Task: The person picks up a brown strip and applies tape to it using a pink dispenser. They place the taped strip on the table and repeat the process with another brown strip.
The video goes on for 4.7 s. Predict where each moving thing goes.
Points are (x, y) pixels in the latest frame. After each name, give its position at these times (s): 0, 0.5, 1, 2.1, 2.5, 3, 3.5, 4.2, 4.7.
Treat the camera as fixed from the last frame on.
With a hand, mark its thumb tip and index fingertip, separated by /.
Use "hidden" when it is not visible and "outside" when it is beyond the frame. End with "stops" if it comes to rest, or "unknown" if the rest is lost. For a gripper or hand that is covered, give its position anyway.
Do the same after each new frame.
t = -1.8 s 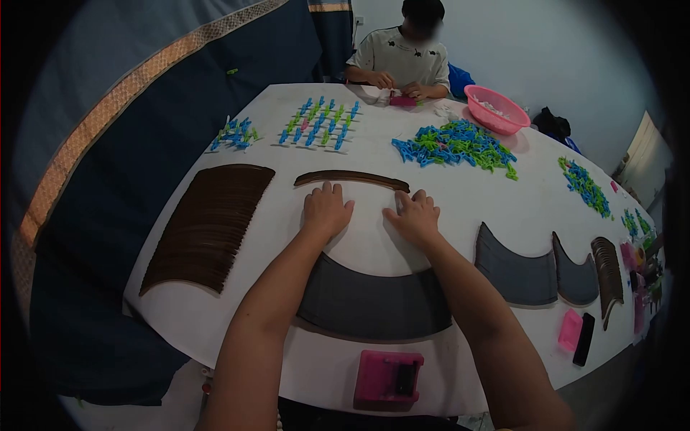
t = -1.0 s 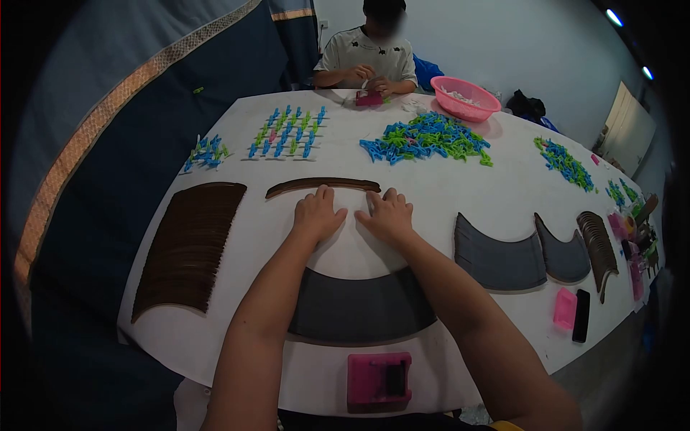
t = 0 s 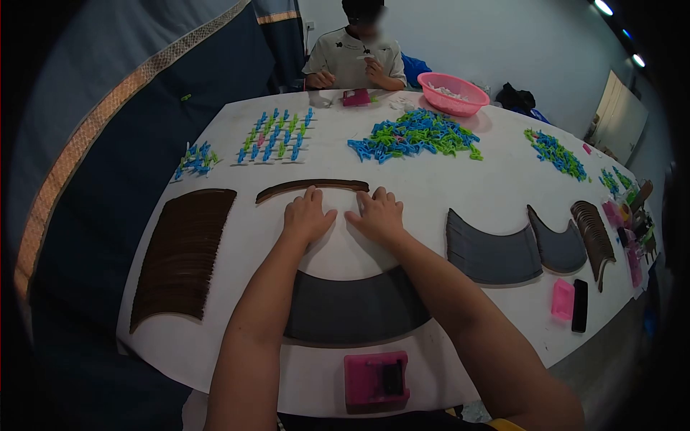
thin curved brown strip: hidden hidden hidden (351, 364) (297, 343) (330, 329) (324, 328) (341, 379) (349, 379)
right hand: (349, 218)/(360, 198) (349, 218)/(360, 199) (395, 288)/(398, 275) (417, 343)/(422, 340) (406, 373)/(408, 366) (394, 378)/(392, 372) (390, 377)/(388, 372) (419, 369)/(403, 372) (429, 370)/(417, 370)

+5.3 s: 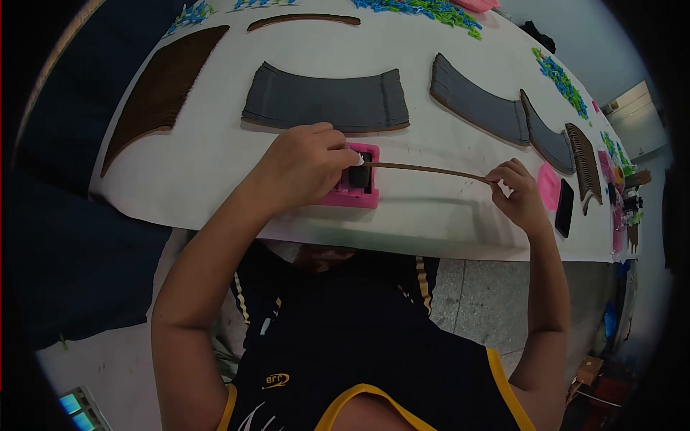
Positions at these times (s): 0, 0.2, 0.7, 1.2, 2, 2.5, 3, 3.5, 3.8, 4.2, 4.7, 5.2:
thin curved brown strip: (415, 168) (417, 168) (451, 152) (465, 127) (383, 57) (321, 12) (299, 21) (302, 25) (303, 24) (305, 20) stops
left hand: (333, 163)/(352, 162) (336, 163)/(355, 162) (365, 162)/(378, 156) (363, 149)/(367, 139) (265, 86)/(272, 77) (258, 36)/(261, 28) (289, 31)/(294, 28) (290, 43)/(290, 39) (297, 40)/(293, 33) (302, 38)/(296, 28) stops
right hand: (496, 187)/(491, 180) (497, 187)/(493, 181) (548, 157)/(544, 148) (564, 120)/(562, 115) (482, 105)/(486, 87) (393, 26)/(395, 24) (350, 24)/(354, 24) (353, 39)/(364, 30) (338, 51)/(351, 39) (338, 45)/(353, 33) stops

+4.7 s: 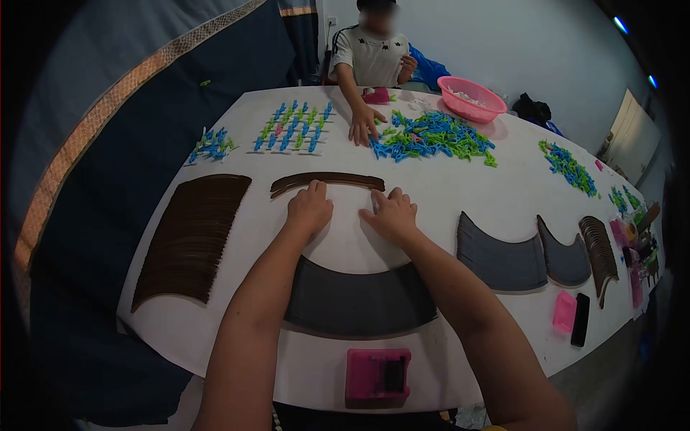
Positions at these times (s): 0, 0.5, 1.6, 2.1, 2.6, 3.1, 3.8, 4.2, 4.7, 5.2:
left hand: (329, 203)/(320, 187) (328, 203)/(316, 189) (315, 211)/(288, 193) (306, 219)/(289, 204) (274, 346)/(266, 336) (275, 350)/(269, 343) (274, 350)/(268, 343) (288, 287)/(282, 276) (318, 267)/(315, 263) (325, 270)/(324, 265)
right hand: (362, 214)/(374, 194) (362, 213)/(374, 193) (362, 213)/(375, 194) (366, 219)/(378, 198) (422, 338)/(419, 324) (425, 331)/(424, 323) (429, 329)/(430, 320) (429, 333)/(430, 322) (423, 319)/(426, 301) (373, 220)/(389, 207)

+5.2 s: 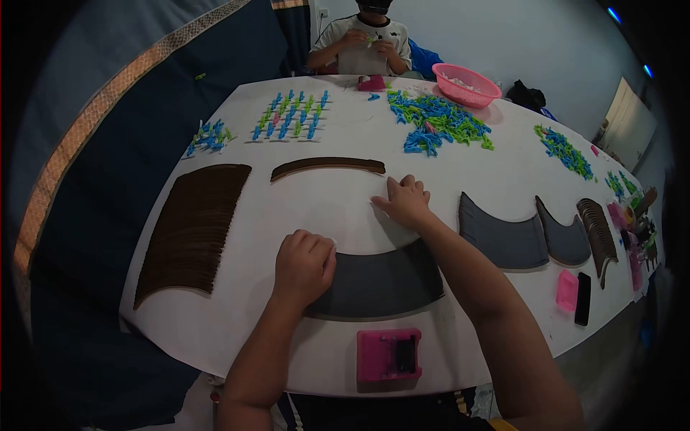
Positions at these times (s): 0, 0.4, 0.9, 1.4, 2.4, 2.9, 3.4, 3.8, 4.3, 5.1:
pink dispenser with black roller: (389, 357) (389, 357) (389, 357) (389, 357) (389, 357) (389, 357) (389, 357) (388, 354) (370, 356) (371, 358)
left hand: (331, 251)/(330, 246) (333, 252)/(333, 248) (332, 252)/(331, 248) (332, 252)/(331, 248) (327, 250)/(324, 250) (327, 258)/(324, 260) (326, 333)/(324, 328) (376, 383)/(364, 330) (360, 383)/(346, 332) (376, 345)/(369, 329)
right hand: (375, 202)/(391, 190) (374, 199)/(388, 184) (373, 198)/(388, 184) (373, 200)/(387, 182) (425, 238)/(426, 231) (443, 287)/(450, 292) (434, 305)/(438, 304) (432, 305)/(436, 302) (434, 304)/(438, 301) (418, 328)/(427, 324)

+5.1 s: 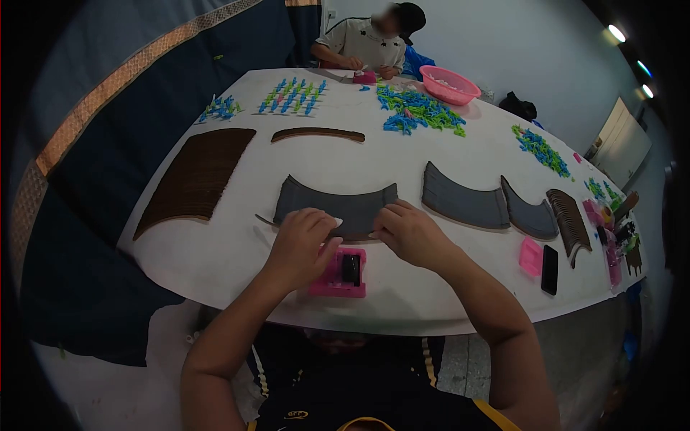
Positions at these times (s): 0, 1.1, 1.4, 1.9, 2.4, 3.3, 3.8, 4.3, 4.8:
thin curved brown strip: (323, 235) (288, 220) (286, 212) (304, 189) (310, 191) (304, 261) (301, 262) (299, 262) (359, 266)
left hand: (340, 241)/(335, 225) (316, 235)/(324, 230) (315, 234)/(323, 232) (329, 239)/(328, 244) (334, 246)/(326, 250) (324, 268)/(333, 263) (323, 269)/(334, 263) (323, 269)/(335, 263) (331, 268)/(345, 263)
right hand: (376, 236)/(383, 230) (363, 246)/(364, 238) (361, 248)/(362, 240) (353, 258)/(353, 249) (349, 264)/(350, 255) (373, 268)/(362, 263) (375, 268)/(362, 263) (376, 269)/(363, 265) (432, 271)/(425, 267)

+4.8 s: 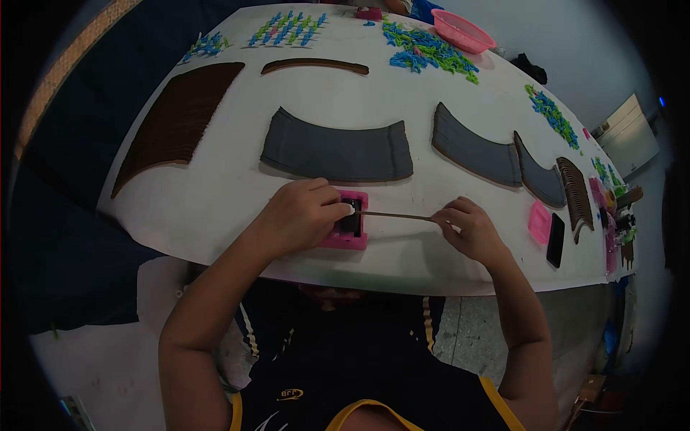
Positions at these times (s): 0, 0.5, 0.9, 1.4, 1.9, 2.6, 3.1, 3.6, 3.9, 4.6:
thin curved brown strip: (361, 213) (403, 216) (408, 214) (457, 183) (437, 173) (375, 109) (371, 102) (375, 94) (347, 58) (313, 67)
left hand: (329, 216)/(345, 210) (333, 218)/(345, 211) (335, 214)/(346, 211) (369, 213)/(377, 206) (347, 198)/(352, 185) (288, 154)/(290, 141) (278, 162)/(277, 150) (262, 143)/(262, 133) (246, 83)/(252, 79) (291, 79)/(298, 77)
right hand: (443, 225)/(436, 220) (474, 228)/(471, 225) (480, 226)/(476, 221) (537, 174)/(533, 162) (522, 167)/(516, 160) (458, 187)/(457, 179) (462, 167)/(457, 160) (458, 149)/(464, 123) (423, 92)/(426, 83) (356, 69)/(359, 68)

